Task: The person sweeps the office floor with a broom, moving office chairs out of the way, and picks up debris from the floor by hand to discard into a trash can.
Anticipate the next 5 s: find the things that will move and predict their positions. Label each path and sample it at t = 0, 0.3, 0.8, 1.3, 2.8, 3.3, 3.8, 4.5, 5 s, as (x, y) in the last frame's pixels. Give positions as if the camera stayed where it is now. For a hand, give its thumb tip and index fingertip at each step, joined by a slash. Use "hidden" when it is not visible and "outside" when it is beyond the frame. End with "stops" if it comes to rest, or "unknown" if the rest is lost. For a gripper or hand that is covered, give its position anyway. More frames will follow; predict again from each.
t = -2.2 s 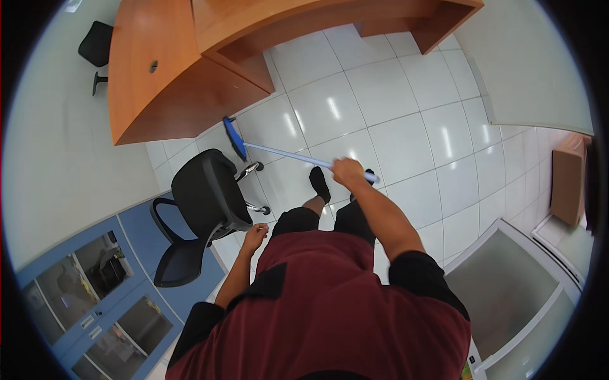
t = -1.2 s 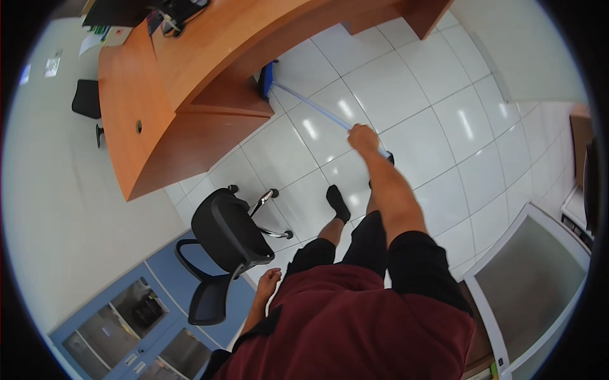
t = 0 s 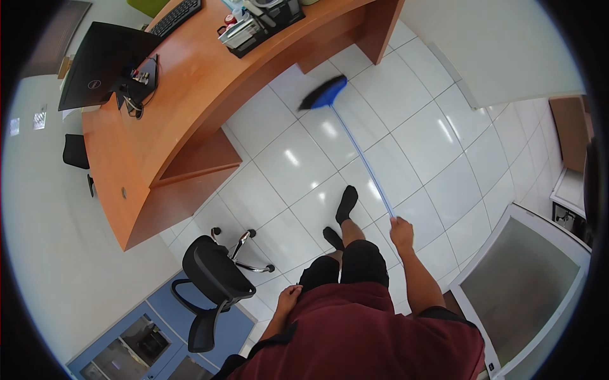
blue broom: (357, 147) (360, 121) (371, 107) (399, 189) (477, 139) (466, 174) (535, 169) (501, 191) (471, 201)
left hand: (299, 288)/(300, 287) (291, 287)/(293, 286) (289, 302)/(290, 301) (312, 294)/(313, 292) (383, 254)/(380, 251) (394, 230)/(392, 229) (394, 238)/(393, 236) (407, 226)/(406, 225) (383, 242)/(383, 239)
right hand: (390, 214)/(393, 219) (376, 171)/(381, 177) (393, 153)/(397, 158) (429, 257)/(431, 259) (486, 181)/(484, 189) (497, 231)/(495, 235) (545, 197)/(544, 200) (513, 251)/(510, 257) (500, 230)/(500, 232)

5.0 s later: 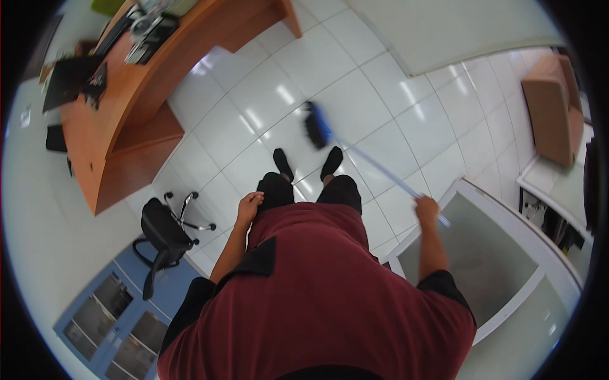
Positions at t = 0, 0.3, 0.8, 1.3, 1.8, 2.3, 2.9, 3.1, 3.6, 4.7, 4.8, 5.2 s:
blue broom: (376, 165) (415, 156) (257, 130) (389, 98) (402, 83) outside (369, 9) outside (380, 42) (425, 172) (408, 202) (412, 151)
left hand: (261, 195)/(265, 194) (257, 190)/(260, 189) (216, 199)/(219, 200) (233, 161)/(236, 164) (269, 90)/(270, 92) (272, 110)/(268, 112) (273, 59)/(277, 66) (276, 65)/(278, 71) (278, 59)/(281, 65) (314, 79)/(309, 83) (322, 78)/(316, 80) (313, 75)/(309, 79)
right hand: (414, 200)/(416, 202) (435, 203)/(439, 212) (294, 136)/(304, 138) (416, 140)/(420, 149) (433, 114)/(438, 122) (378, 28)/(381, 32) (421, 39)/(424, 40) outside (414, 89)/(419, 89) (420, 255)/(416, 256) (394, 276)/(390, 277) (387, 190)/(385, 193)

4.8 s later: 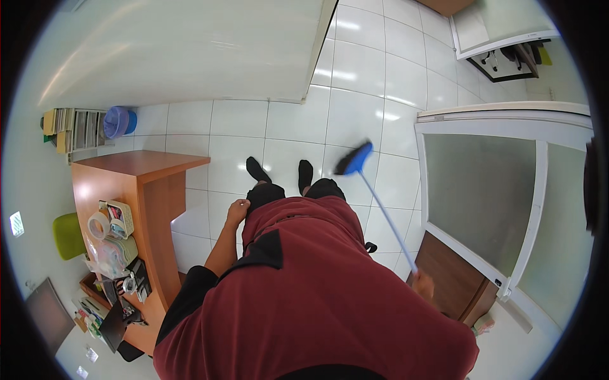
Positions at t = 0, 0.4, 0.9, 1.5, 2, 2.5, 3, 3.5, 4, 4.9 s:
blue broom: (384, 212) (355, 167) (364, 143) (399, 216) (399, 141) (375, 141) (377, 148) (401, 189) (395, 52) (360, 38)
left hand: (248, 202)/(247, 203) (241, 210)/(242, 211) (248, 184)/(249, 185) (251, 206)/(250, 206) (271, 200)/(269, 199) (274, 242)/(273, 243) (259, 213)/(261, 213) (270, 67)/(250, 45) unknown
right hand: (416, 272)/(416, 273) (364, 216)/(365, 217) (377, 206)/(376, 212) (397, 252)/(397, 256) (404, 194)/(403, 195) (383, 177)/(384, 185) (407, 200)/(407, 208) (412, 235)/(408, 239) (401, 91)/(400, 97) (380, 79)/(379, 85)

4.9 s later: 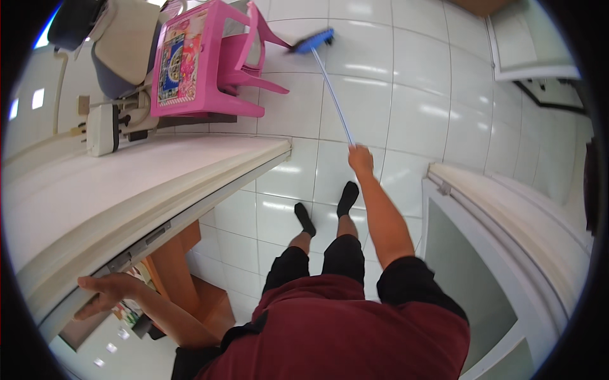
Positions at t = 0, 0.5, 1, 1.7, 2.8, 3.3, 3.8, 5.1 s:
blue broom: (332, 93) (420, 225) (403, 38) (384, 195) (253, 263) (157, 220) (116, 198) (99, 201)
left hand: (80, 272)/(81, 315) (81, 279)/(80, 316) (85, 282)/(79, 303) (101, 242)/(73, 285) (248, 263)/(250, 258) (195, 261)/(199, 259) (134, 223)/(139, 220) (126, 226)/(128, 224)
right hand: (354, 157)/(355, 162) (413, 295)/(410, 301) (413, 73)/(413, 88) (385, 252)/(385, 255) (267, 275)/(269, 274) (163, 218)/(165, 214) (114, 189)/(114, 184) (88, 190)/(88, 186)

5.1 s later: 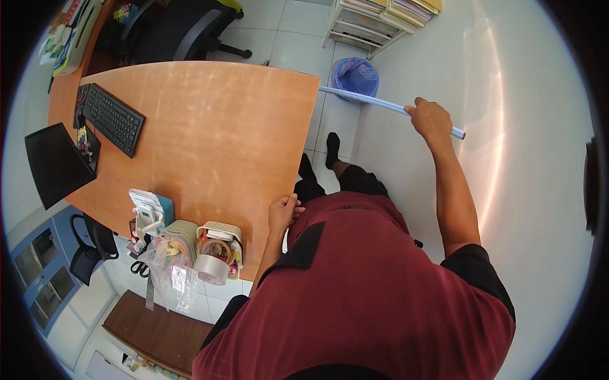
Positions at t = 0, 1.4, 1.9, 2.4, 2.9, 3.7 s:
blue broom: (366, 99) (347, 59) (331, 29) (352, 33) outside outside
green-backed office chair: (186, 30) (186, 30) (186, 30) (186, 30) (186, 30) outside
left hand: (294, 194)/(299, 204) (295, 102)/(292, 108) (290, 66)/(284, 68) (288, 62)/(285, 71) (293, 60)/(290, 68) (216, 34)/(194, 28)
right hand: (412, 105)/(420, 112) (390, 94)/(391, 90) (379, 62)/(376, 59) (399, 28)/(391, 28) outside outside

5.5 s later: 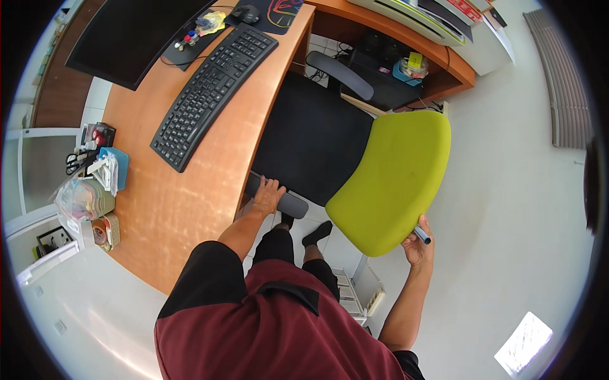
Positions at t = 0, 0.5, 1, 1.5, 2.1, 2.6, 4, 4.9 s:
blue broom: (421, 234) (384, 201) (349, 231) (352, 193) (350, 249) (335, 275) (331, 271) (350, 248)
green-backed office chair: (354, 160) (328, 136) (327, 124) (333, 156) (337, 162) stops
left hand: (275, 206)/(281, 190) (267, 188)/(254, 169) (356, 143)/(360, 104) (333, 134)/(340, 103) (336, 132)/(338, 105) (337, 130)/(335, 105) stops
right hand: (424, 216)/(419, 215) (387, 187)/(383, 184) (351, 286)/(350, 286) (343, 248)/(339, 251) (338, 314)/(338, 312) (331, 336)/(334, 334) (354, 331)/(355, 329) (360, 302)/(359, 303)

